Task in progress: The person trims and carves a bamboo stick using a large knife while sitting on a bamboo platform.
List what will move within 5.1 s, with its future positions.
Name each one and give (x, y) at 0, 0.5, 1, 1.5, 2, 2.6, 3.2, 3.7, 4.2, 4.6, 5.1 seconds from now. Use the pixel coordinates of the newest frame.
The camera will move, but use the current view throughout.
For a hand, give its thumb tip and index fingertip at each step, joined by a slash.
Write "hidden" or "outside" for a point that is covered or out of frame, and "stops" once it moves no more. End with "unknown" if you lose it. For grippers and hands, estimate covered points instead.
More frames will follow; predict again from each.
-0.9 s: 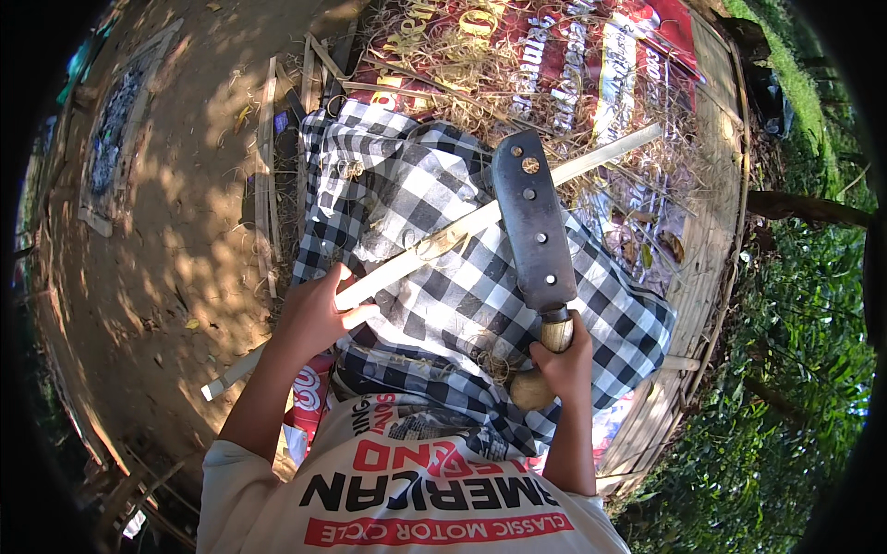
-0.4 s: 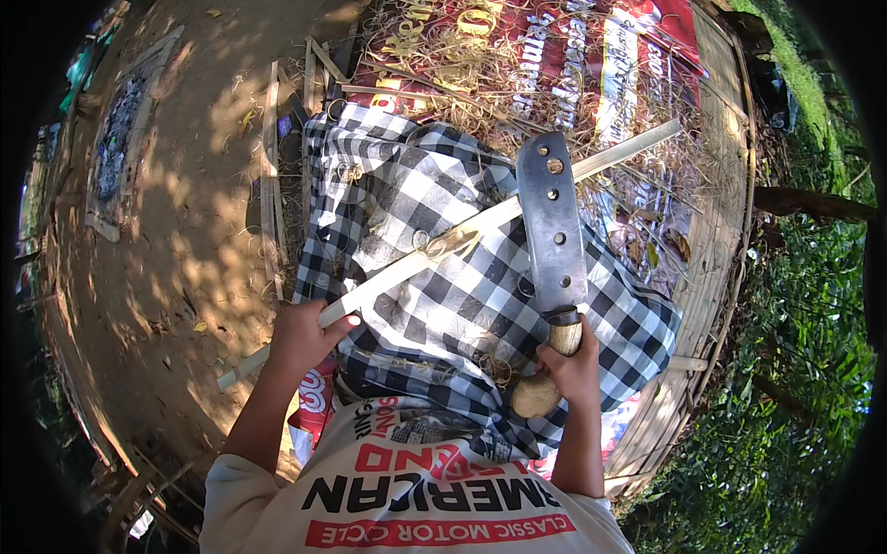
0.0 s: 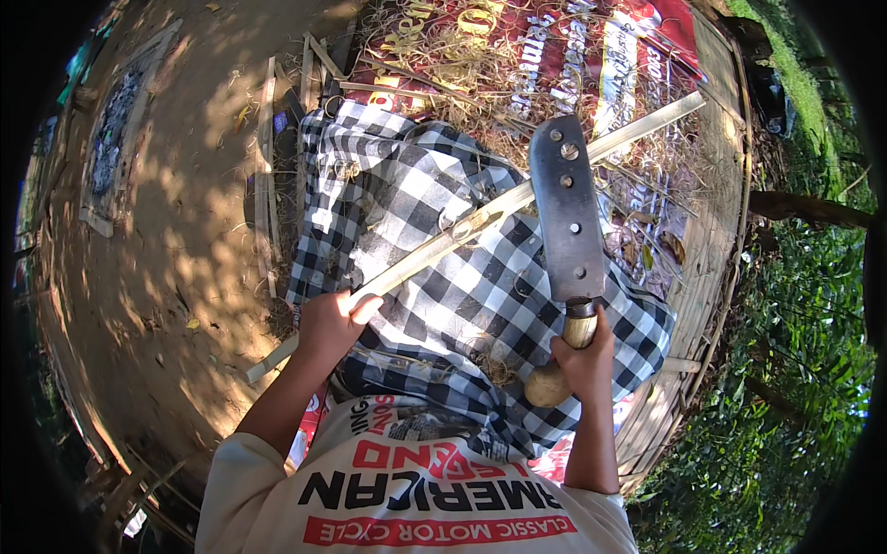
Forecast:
large knife with wooden handle: (575, 253) (558, 259) (549, 261) (620, 239) (554, 253) (554, 261) (537, 270) (587, 258) (538, 272) (541, 267) (531, 287)
right hand: (559, 338)/(580, 308) (559, 349)/(563, 317) (530, 356)/(533, 333) (587, 342)/(606, 308) (564, 352)/(586, 301) (548, 363)/(573, 308) (540, 358)/(567, 322) (567, 362)/(583, 327) (541, 373)/(551, 341) (528, 373)/(538, 338) (526, 388)/(506, 349)

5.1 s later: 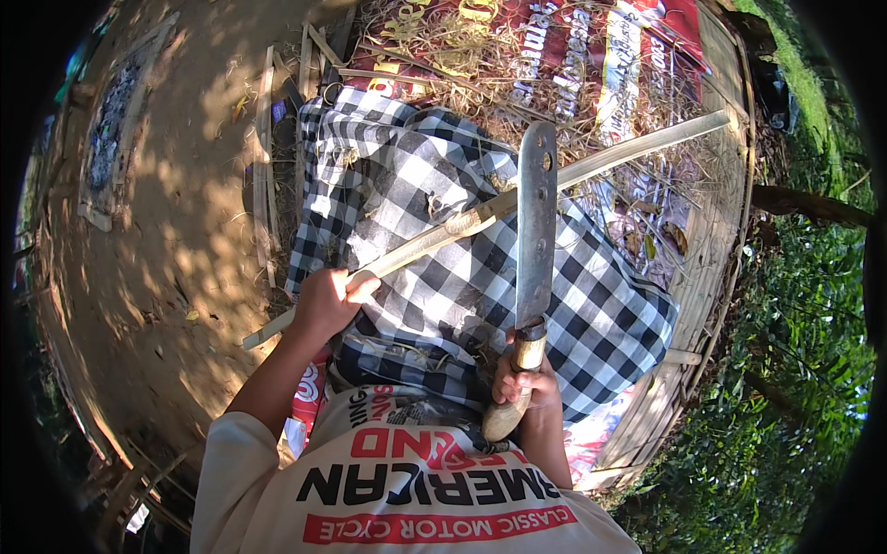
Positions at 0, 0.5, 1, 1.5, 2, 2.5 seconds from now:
large knife with wooden handle: (534, 277) (586, 251) (551, 272) (590, 265) (622, 281) (620, 286)
long pale bamboo stick: (475, 219) (479, 209) (470, 222) (479, 214) (313, 43) (396, 133)
left hand: (378, 283)/(352, 291) (377, 282)/(352, 290) (373, 286)/(342, 289) (368, 292)/(352, 291) (272, 149)/(250, 160) (320, 230)/(278, 207)
right hand: (527, 380)/(507, 340) (545, 344)/(555, 323) (535, 374)/(545, 351) (554, 363)/(565, 338) (575, 365)/(587, 347) (578, 367)/(589, 347)

